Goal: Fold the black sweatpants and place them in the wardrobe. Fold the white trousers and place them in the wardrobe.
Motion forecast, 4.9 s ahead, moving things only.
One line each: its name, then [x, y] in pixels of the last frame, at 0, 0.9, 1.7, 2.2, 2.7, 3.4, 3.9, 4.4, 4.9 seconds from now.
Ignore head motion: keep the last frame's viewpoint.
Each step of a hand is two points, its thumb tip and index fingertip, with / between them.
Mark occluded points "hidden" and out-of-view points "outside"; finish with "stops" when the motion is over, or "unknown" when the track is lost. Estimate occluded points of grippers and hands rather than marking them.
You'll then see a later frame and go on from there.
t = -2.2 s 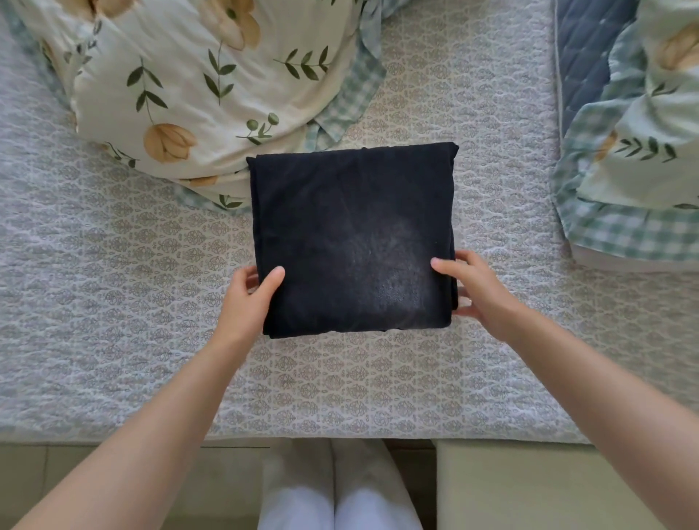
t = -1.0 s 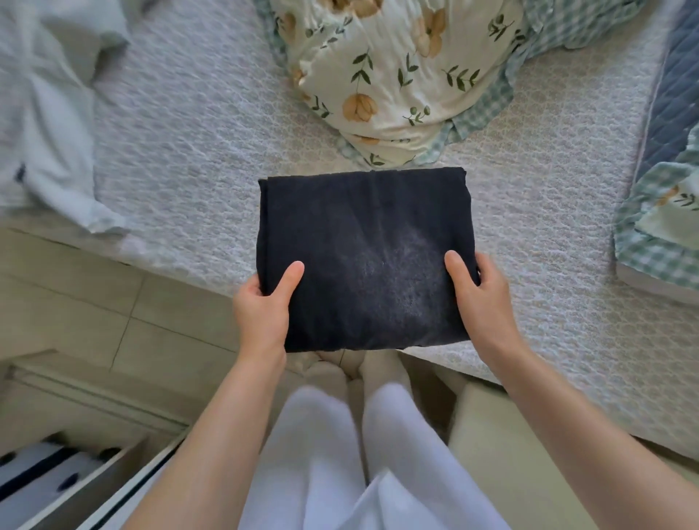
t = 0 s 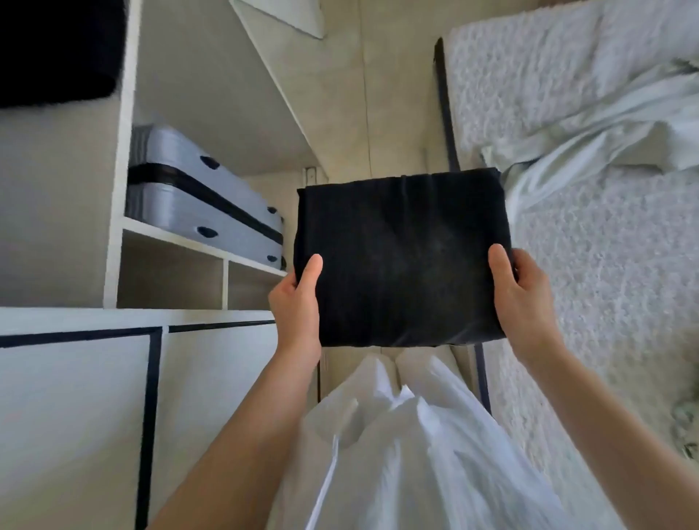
folded black sweatpants: [402, 260] [297, 155] [173, 126] [79, 118] [121, 135] [123, 135] [92, 129] [92, 129] hidden
left hand: [319, 254]/[329, 264] [149, 106]/[170, 109] outside outside outside [27, 23]/[1, 51] [140, 64]/[125, 81] [400, 167]/[394, 184] [587, 183]/[583, 194]
right hand: [499, 244]/[482, 264] outside outside outside outside outside outside [299, 140]/[289, 167] [519, 229]/[516, 247]

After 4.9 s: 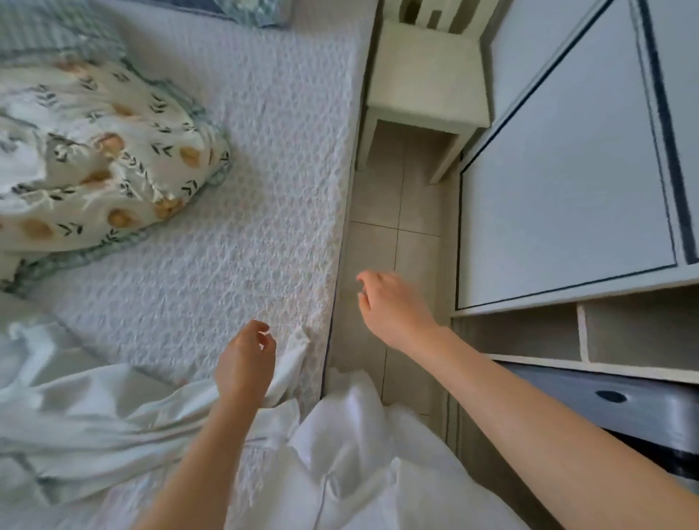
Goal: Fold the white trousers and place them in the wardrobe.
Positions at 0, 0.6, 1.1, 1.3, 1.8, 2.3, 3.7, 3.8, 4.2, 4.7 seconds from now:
white trousers: [76, 421] [74, 402] [82, 413] [77, 407] [97, 365] [106, 365] [176, 315] [174, 299] [164, 209] outside
left hand: [264, 334]/[264, 328] [224, 404]/[210, 416] [213, 411]/[188, 431] [203, 412]/[180, 414] [240, 361]/[224, 332] [203, 379]/[222, 374] [133, 258]/[121, 217] [124, 238]/[108, 192] [72, 92]/outside outside
right hand: [364, 286]/[361, 277] [286, 352]/[287, 345] [278, 358]/[278, 352] [268, 353]/[274, 351] [186, 318]/[213, 325] [213, 322]/[201, 319] [264, 225]/[282, 254] [273, 226]/[299, 255] [293, 247]/[297, 247] outside

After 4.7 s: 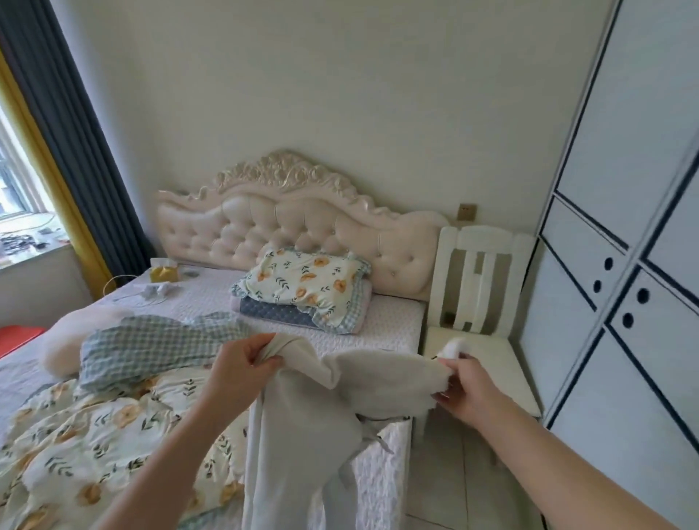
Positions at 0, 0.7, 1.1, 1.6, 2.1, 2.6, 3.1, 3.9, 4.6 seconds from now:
white trousers: [317, 421] [447, 345] [464, 342] [471, 282] [460, 243] [490, 225] [530, 163] [534, 165] [500, 189]
left hand: [282, 361]/[290, 341] [456, 206]/[453, 245] [473, 226]/[476, 223] [472, 91]/[482, 87] [467, 20]/[472, 16] [403, 4]/outside [416, 19]/[409, 5] [439, 120]/[440, 123] [398, 128]/[398, 128]
right hand: [434, 368]/[442, 354] [455, 252]/[460, 220] [473, 290]/[466, 257] [595, 298]/[557, 295] [564, 325]/[530, 301] [603, 172]/[634, 185] [656, 44]/[657, 50] [632, 71]/[629, 89] [592, 138]/[618, 122]

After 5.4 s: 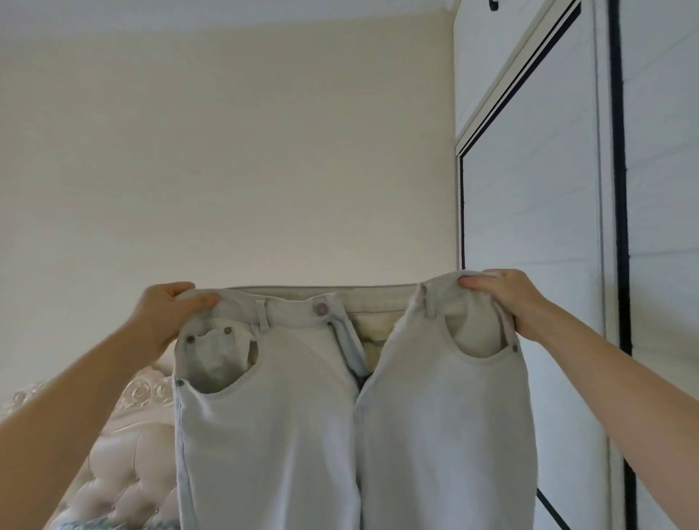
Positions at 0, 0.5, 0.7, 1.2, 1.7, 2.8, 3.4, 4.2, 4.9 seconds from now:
white trousers: [356, 437] [365, 520] outside outside outside outside outside outside outside
left hand: [217, 300]/[196, 308] [247, 372]/[204, 359] [245, 401]/[192, 390] outside outside outside outside outside outside
right hand: [459, 284]/[466, 292] [439, 309]/[472, 315] [413, 324]/[441, 325] [288, 389]/[324, 377] outside outside outside outside outside

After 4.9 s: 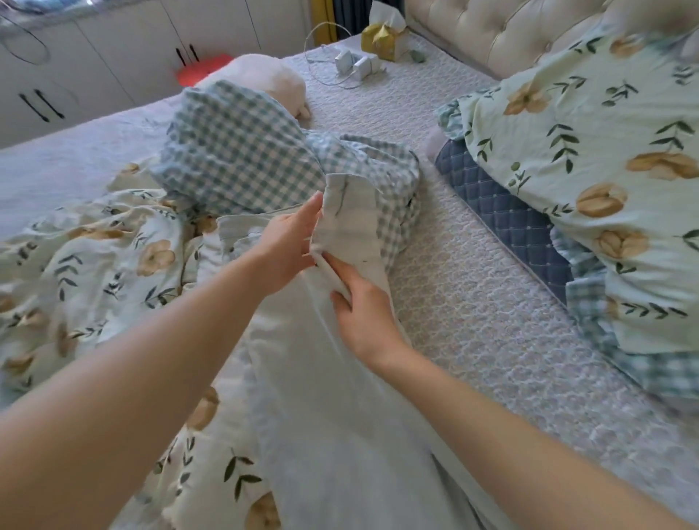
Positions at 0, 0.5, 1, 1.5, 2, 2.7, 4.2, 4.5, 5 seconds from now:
white trousers: [339, 393] [323, 408] [320, 422] [340, 457] [359, 473] [358, 498] outside outside [363, 522]
left hand: [326, 196]/[340, 222] [236, 237]/[235, 241] [230, 251]/[223, 256] [259, 301]/[223, 292] [299, 422]/[291, 425] outside outside outside outside
right hand: [337, 292]/[322, 247] [245, 301]/[238, 273] [287, 388]/[307, 376] [348, 453]/[345, 443] outside/[411, 505] outside outside outside outside

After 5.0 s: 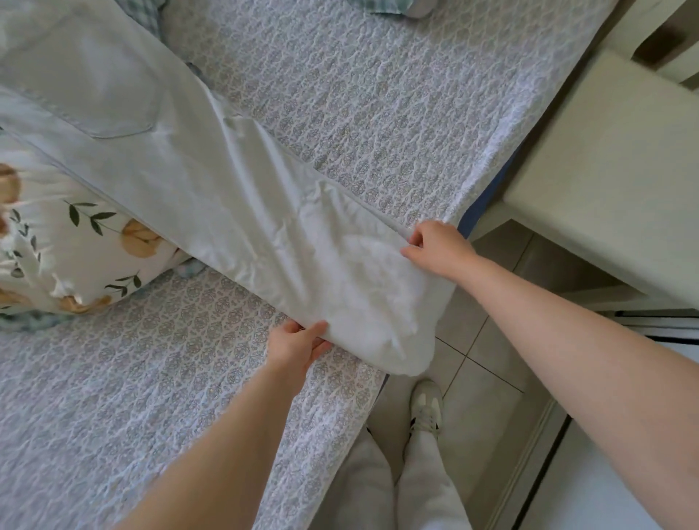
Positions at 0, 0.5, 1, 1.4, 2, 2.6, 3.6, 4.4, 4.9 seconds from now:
white trousers: [218, 186] [218, 182] [238, 179] [246, 197] [254, 208] [251, 210] [302, 225] [257, 193] [219, 185]
left hand: [325, 325]/[321, 318] [326, 321]/[321, 317] [394, 337]/[380, 335] [388, 347]/[385, 351] [389, 355]/[370, 355] [446, 383]/[426, 360] [514, 440]/[441, 427] [391, 374]/[402, 382] [309, 325]/[315, 327]
right hand: [406, 248]/[420, 256] [424, 239]/[430, 239] [448, 268]/[446, 261] [458, 262]/[458, 263] [450, 266]/[446, 259] [502, 289]/[462, 281] [589, 309]/[552, 295] [459, 223]/[473, 230] [390, 212]/[392, 226]

